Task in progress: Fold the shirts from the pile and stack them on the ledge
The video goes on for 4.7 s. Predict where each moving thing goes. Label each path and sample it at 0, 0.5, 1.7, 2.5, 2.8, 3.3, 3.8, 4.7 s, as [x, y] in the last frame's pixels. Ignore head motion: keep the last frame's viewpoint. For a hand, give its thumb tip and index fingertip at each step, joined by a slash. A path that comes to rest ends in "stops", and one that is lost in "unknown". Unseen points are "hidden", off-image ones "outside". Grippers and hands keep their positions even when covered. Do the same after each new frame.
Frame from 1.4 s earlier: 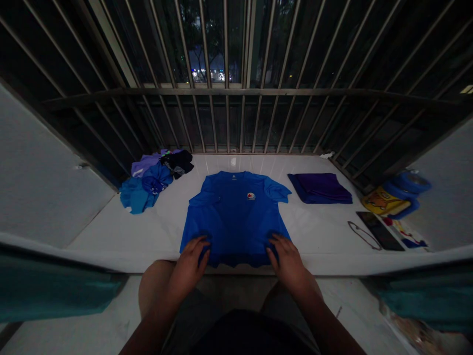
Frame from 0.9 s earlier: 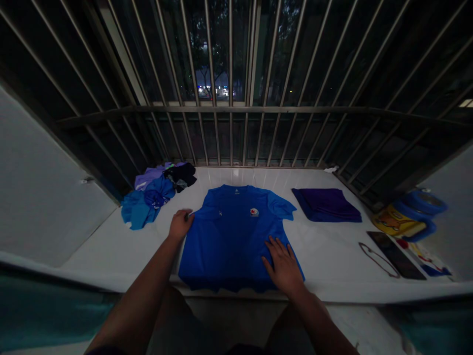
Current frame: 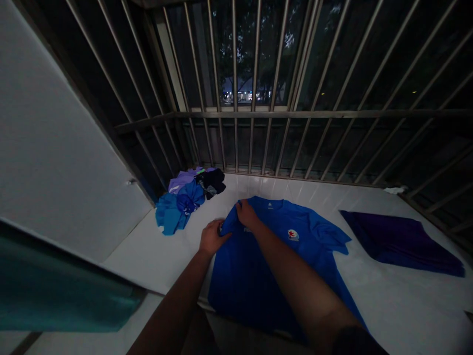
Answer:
left hand: [229, 233]/[225, 222] [224, 231]/[227, 228] [221, 232]/[229, 230] [220, 233]/[229, 232] [223, 230]/[229, 233] [223, 228]/[227, 232] [224, 229]/[227, 232] [257, 238]/[253, 237]
right hand: [237, 204]/[237, 204] [253, 217]/[256, 213] [231, 240]/[228, 232] [232, 237]/[232, 235] [238, 242]/[241, 238] [332, 230]/[338, 233] [288, 255]/[284, 239] [337, 291]/[330, 281]

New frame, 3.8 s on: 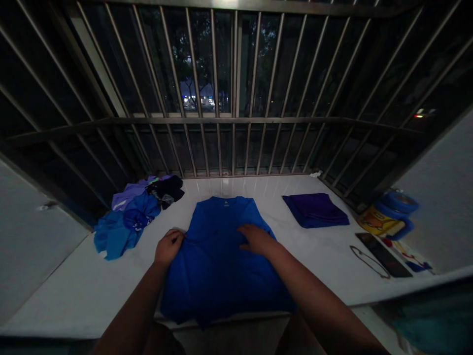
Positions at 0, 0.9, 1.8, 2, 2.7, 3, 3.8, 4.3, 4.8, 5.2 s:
left hand: [182, 235]/[186, 238] [215, 235]/[213, 235] [249, 223]/[246, 220] [250, 221]/[246, 216] [258, 204]/[257, 203] [257, 204]/[259, 201] [250, 227]/[252, 221] [212, 216]/[217, 209] [198, 208]/[197, 207] [214, 204]/[210, 203]
right hand: [243, 243]/[239, 229] [279, 260]/[276, 253] [279, 237]/[275, 233] [279, 237]/[275, 234] [279, 237]/[276, 235] [279, 238]/[275, 233] [270, 245]/[265, 244] [258, 227]/[257, 215] [255, 205]/[257, 200] [245, 202]/[246, 202]

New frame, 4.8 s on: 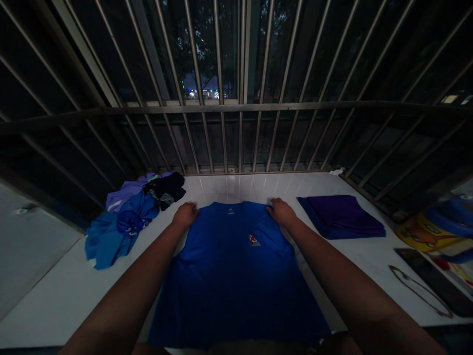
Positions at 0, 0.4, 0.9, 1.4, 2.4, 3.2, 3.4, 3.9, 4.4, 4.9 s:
blue T-shirt with chest logo: [235, 262] [236, 269] [235, 268] [235, 269] [236, 275] [234, 272] [239, 262] [242, 274] stops
left hand: [199, 210]/[199, 208] [217, 204]/[213, 204] [214, 206]/[213, 200] [202, 217]/[199, 214] [198, 222]/[195, 221] [199, 227]/[194, 224] [199, 203]/[197, 203] [187, 252]/[194, 243] [189, 277]/[191, 258] [188, 276]/[190, 261]
right hand: [265, 207]/[267, 201] [252, 203]/[254, 202] [246, 200]/[247, 200] [265, 214]/[266, 209] [273, 222]/[272, 217] [271, 220]/[269, 217] [271, 199]/[269, 198] [292, 241]/[280, 234] [294, 270]/[290, 251] [294, 269]/[291, 252]

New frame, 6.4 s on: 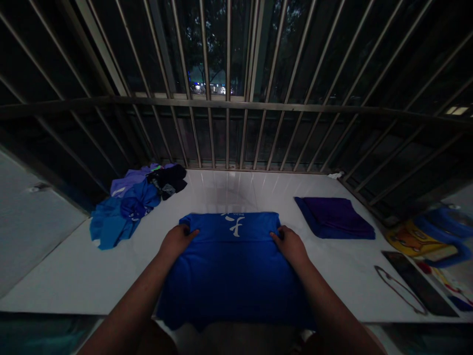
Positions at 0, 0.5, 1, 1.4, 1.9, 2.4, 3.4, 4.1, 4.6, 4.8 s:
blue T-shirt with chest logo: [234, 266] [232, 270] [234, 268] [233, 268] [230, 267] [226, 266] [220, 263] stops
left hand: [197, 230]/[190, 236] [191, 237]/[186, 241] [190, 217]/[187, 225] [184, 214]/[181, 222] [188, 240]/[184, 237] [174, 254]/[177, 242] [263, 211]/[265, 211] stops
right hand: [272, 233]/[276, 233] [277, 230]/[276, 231] [280, 208]/[280, 214] [285, 207]/[282, 215] [278, 231]/[278, 227] [292, 253]/[295, 257] [285, 236]/[283, 240] [279, 224]/[274, 229] [275, 225]/[276, 226] [276, 228]/[274, 228]

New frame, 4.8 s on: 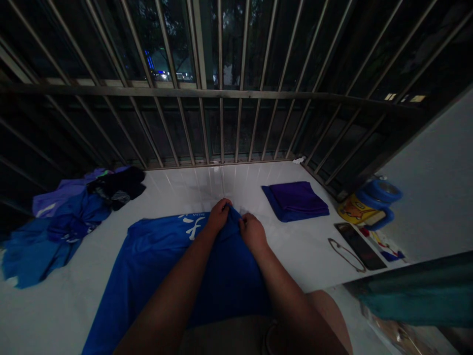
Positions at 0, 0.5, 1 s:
left hand: [227, 207]/[232, 206] [236, 209]/[236, 206] [238, 212]/[238, 210]
right hand: [241, 220]/[240, 221] [248, 233]/[251, 233] [274, 301]/[272, 304]

